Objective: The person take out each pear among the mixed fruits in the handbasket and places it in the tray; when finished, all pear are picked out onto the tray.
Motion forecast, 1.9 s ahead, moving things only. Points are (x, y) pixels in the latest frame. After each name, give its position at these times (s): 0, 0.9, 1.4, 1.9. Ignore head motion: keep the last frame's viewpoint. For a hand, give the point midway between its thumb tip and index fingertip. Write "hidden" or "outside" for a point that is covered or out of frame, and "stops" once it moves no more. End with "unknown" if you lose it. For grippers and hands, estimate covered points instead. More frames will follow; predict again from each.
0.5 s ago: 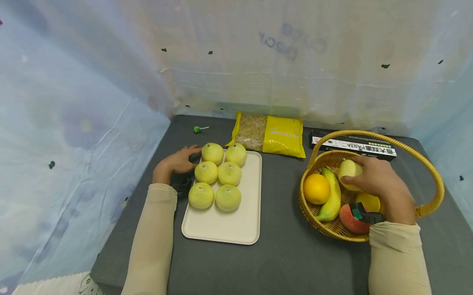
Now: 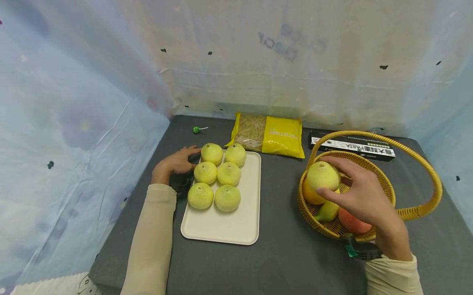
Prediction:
yellow-green pear: (323, 178) (237, 213) (211, 225) (209, 222)
right hand: (316, 176) (229, 214) (201, 228) (203, 227)

